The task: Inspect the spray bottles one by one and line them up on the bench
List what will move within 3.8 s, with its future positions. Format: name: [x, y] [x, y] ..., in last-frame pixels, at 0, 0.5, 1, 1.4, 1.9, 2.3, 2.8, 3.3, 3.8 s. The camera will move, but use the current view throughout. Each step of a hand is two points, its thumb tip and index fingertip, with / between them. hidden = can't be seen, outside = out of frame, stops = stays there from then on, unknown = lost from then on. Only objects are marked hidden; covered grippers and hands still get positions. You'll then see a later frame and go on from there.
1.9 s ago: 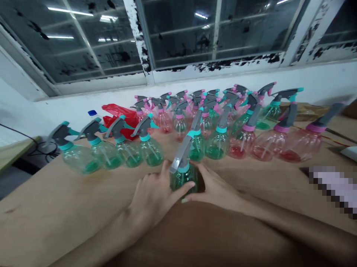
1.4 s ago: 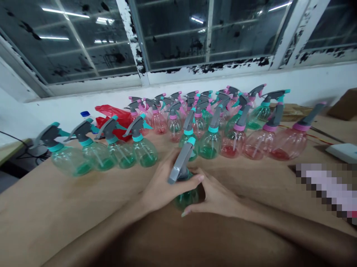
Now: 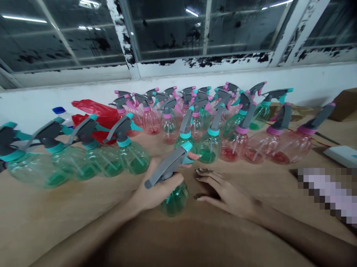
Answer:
left hand: [182, 174]/[200, 159] [181, 177]/[192, 174] [186, 167]/[190, 169] [189, 167]/[189, 171] [188, 167]/[190, 168] unknown

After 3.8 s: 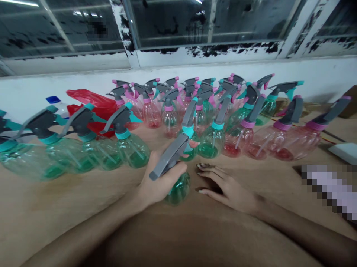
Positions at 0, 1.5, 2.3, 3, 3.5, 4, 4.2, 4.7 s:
left hand: [182, 162]/[190, 159] [184, 161]/[189, 160] [184, 161]/[194, 148] [183, 161]/[190, 159] [184, 160]/[191, 149] [182, 157]/[190, 138] [182, 157]/[190, 140] [184, 157]/[189, 144]

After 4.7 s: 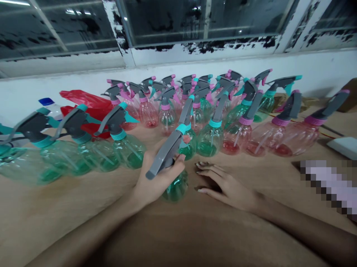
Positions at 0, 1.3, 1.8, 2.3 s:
left hand: [182, 157]/[186, 143] [191, 173]/[200, 147] [192, 165]/[191, 163] [190, 167]/[195, 151]

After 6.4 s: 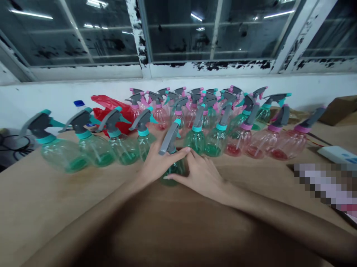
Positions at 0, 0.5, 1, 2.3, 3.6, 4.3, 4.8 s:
green spray bottle with grey trigger head: [173, 156] [172, 145] [171, 134] stops
green spray bottle with grey trigger head: [196, 134] [196, 134] [196, 134] [196, 138] [196, 173] [192, 162] [191, 162]
left hand: [187, 148]/[179, 131] [151, 174]/[154, 161] [153, 177]/[158, 169] [203, 145]/[187, 134] [205, 163]/[217, 146] [200, 155]/[210, 144] [199, 155]/[210, 142]
right hand: [168, 176]/[180, 152] [169, 157]/[181, 141] [168, 149]/[178, 133] [218, 164]/[217, 155] [191, 208]/[193, 171] [207, 198]/[200, 168] [206, 193]/[200, 169]

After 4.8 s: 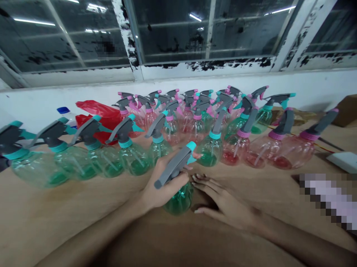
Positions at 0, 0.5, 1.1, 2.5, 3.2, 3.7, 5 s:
left hand: [187, 174]/[199, 157] [189, 173]/[200, 159] [186, 172]/[200, 162] [186, 172]/[190, 174] [186, 172]/[190, 175] [186, 171]/[195, 171] [187, 169]/[188, 173]

